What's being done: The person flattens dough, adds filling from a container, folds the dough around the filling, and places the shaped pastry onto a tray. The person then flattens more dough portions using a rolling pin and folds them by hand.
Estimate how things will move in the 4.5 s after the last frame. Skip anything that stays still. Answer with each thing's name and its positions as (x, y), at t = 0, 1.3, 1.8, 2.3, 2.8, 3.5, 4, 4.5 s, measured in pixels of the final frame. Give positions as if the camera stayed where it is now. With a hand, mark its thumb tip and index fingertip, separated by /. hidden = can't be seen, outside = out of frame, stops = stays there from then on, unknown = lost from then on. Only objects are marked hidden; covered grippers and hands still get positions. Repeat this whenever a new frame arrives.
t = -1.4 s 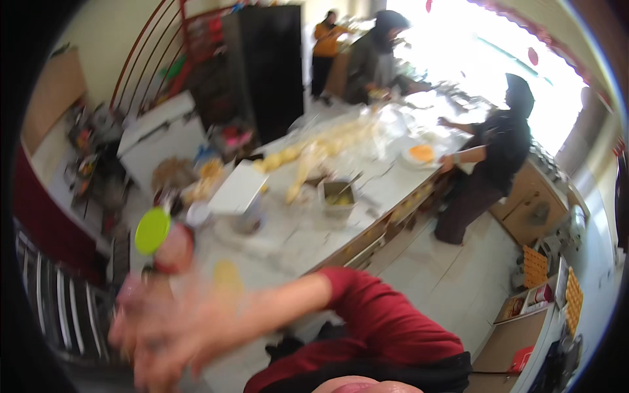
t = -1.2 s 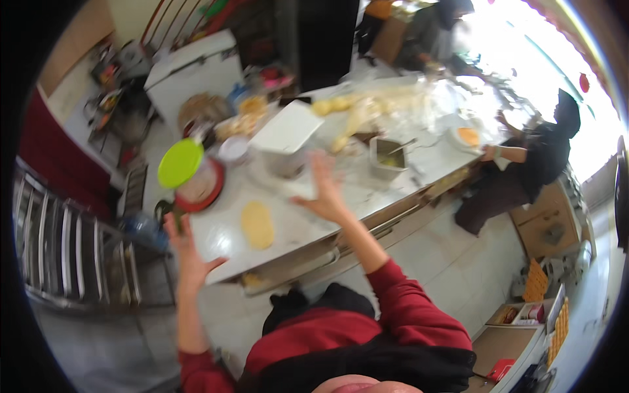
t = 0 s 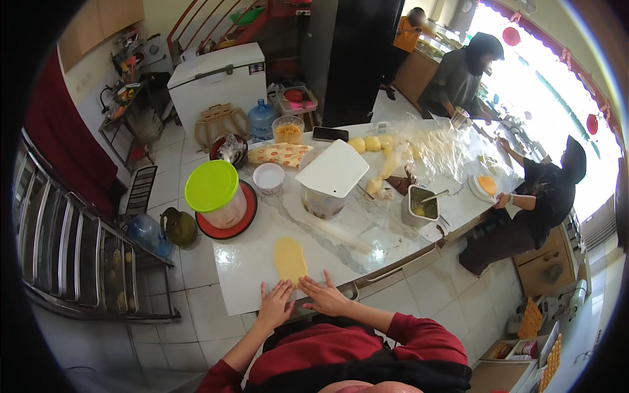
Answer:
flattened oval yellow dough: (290, 260) (276, 275) (276, 275) (293, 258) (294, 277) (291, 260) stops

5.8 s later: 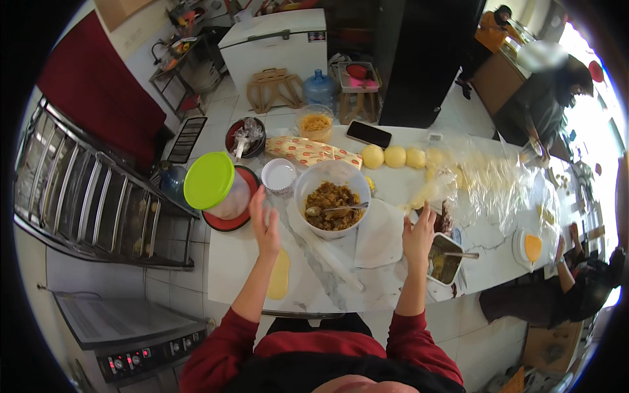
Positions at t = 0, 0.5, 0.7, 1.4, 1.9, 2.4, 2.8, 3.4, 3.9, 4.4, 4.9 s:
white rectangular lid: (381, 235) (365, 249) stops
clear plastic tub of filling: (332, 199) (332, 202) (333, 201) (337, 200) (341, 203) (344, 203) (346, 204) (346, 201) (342, 201) stops
metal spoon: (338, 208) (332, 205) (345, 195) (346, 190) (363, 189) (370, 193) (371, 198) (366, 193) (377, 182) (329, 240) (310, 288)
portion of brown filling: hidden hidden hidden hidden hidden hidden hidden hidden hidden (288, 223) (283, 256)
left hand: (275, 210)/(263, 190) (307, 198)/(308, 172) (311, 200)/(312, 170) (310, 202)/(312, 175) (314, 209)/(316, 181) (316, 212)/(316, 182) (317, 213)/(318, 182) (316, 209)/(315, 179) (313, 209)/(314, 178) (300, 238)/(282, 207) (285, 252)/(283, 241)
right hand: (407, 218)/(418, 204) (342, 203)/(344, 202) (346, 193)/(349, 190) (334, 197)/(336, 194) (343, 199)/(352, 193) (342, 201)/(351, 196) (339, 203)/(348, 199) (334, 205)/(339, 202) (342, 193)/(350, 191) (304, 233)/(309, 237) (287, 267)/(292, 270)

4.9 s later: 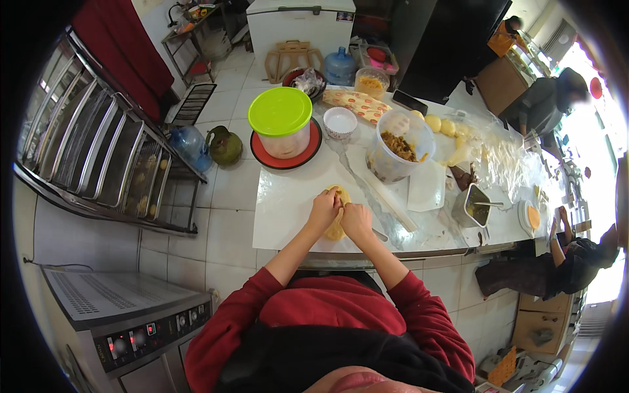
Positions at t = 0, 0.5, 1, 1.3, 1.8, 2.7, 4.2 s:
metal spoon: (369, 228) (416, 148) (430, 136) (419, 138) (415, 140) (404, 129) (407, 144)
portion of brown filling: (337, 199) (334, 187) hidden hidden hidden hidden hidden
left hand: (338, 196)/(336, 185) (334, 192)/(339, 179) (340, 200)/(347, 183) (387, 151)/(372, 128) (388, 153)/(373, 128) (384, 147)/(371, 123) (379, 164)/(369, 133)
right hand: (344, 208)/(346, 213) (414, 156)/(410, 155) (408, 137)/(410, 133) (397, 142)/(399, 141) (388, 143)/(393, 139) (385, 134)/(385, 132) (378, 153)/(380, 149)

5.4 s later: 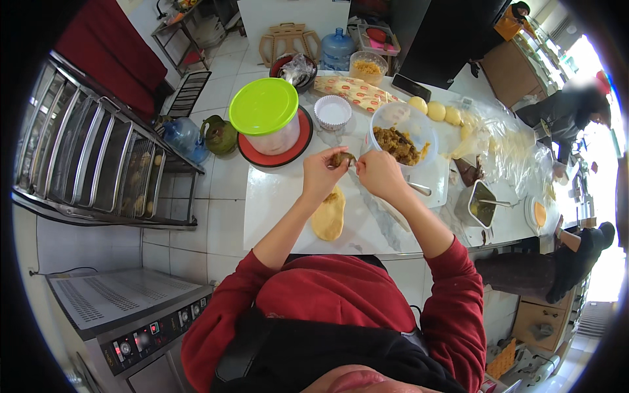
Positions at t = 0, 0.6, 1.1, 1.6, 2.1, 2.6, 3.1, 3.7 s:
metal spoon: (385, 176) (393, 168) (419, 145) stops
left hand: (347, 161)/(346, 147) (319, 180)/(321, 172) (327, 205)/(327, 191) (325, 201)/(326, 189) (324, 199)/(326, 189) (325, 202)/(327, 188) (324, 202)/(326, 191) (328, 197)/(327, 189)
right hand: (358, 166)/(363, 170) (390, 168)/(392, 171) (403, 140)/(402, 136) (335, 200)/(333, 191) (334, 200)/(332, 188) (337, 202)/(332, 190) (334, 203)/(334, 198) (334, 200)/(333, 192)

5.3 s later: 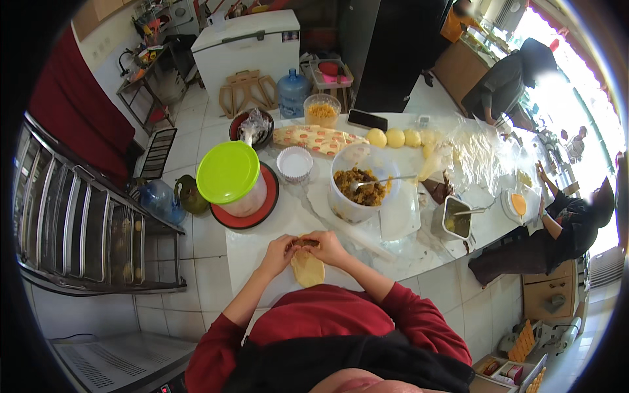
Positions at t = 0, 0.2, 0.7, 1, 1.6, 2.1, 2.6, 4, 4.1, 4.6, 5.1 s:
metal spoon: (379, 181) (379, 181) (379, 181) (379, 181) (379, 181) (379, 181) (379, 181) (375, 173) (377, 170) (374, 168) (379, 172)
left hand: (299, 249)/(298, 241) (300, 247)/(299, 242) (292, 245)/(292, 237) (296, 251)/(295, 240) (299, 253)/(296, 244) (297, 254)/(295, 247) (297, 256)/(294, 246) (332, 177)/(331, 162) (332, 177)/(331, 162) (335, 179)/(335, 162) (337, 179)/(337, 161)
right hand: (305, 250)/(303, 241) (308, 248)/(305, 239) (303, 246)/(298, 237) (306, 250)/(303, 242) (311, 248)/(309, 243) (313, 247)/(308, 242) (314, 244)/(310, 237) (345, 179)/(348, 176) (346, 179)/(350, 175) (352, 185)/(354, 179) (349, 187)/(352, 183)

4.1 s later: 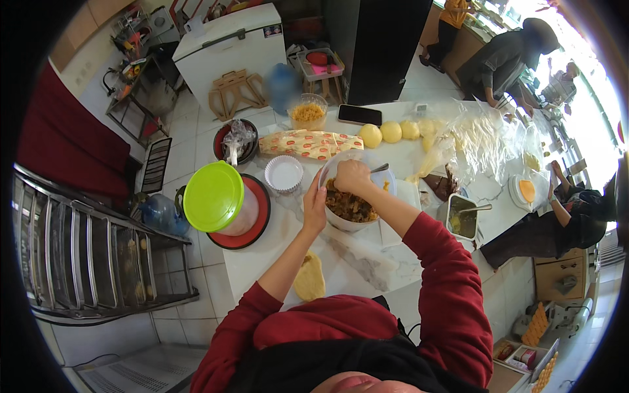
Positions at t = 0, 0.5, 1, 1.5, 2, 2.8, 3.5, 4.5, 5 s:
metal spoon: (372, 171) (369, 169) (376, 174) (378, 182) (390, 191) (387, 188) (375, 189) stops
left hand: (323, 187)/(322, 169) (327, 188)/(325, 168) (329, 189)/(327, 167) (328, 187)/(328, 166) (341, 201)/(326, 176) (273, 202)/(271, 192) (299, 249)/(298, 235) (304, 264)/(302, 253) (303, 264)/(300, 256)
right hand: (340, 184)/(345, 178) (347, 190)/(349, 182) (345, 192)/(347, 186) (341, 198)/(348, 193) (362, 199)/(364, 199) (359, 197)/(361, 192) (303, 261)/(297, 253) (314, 258)/(309, 251) (311, 260)/(310, 254)

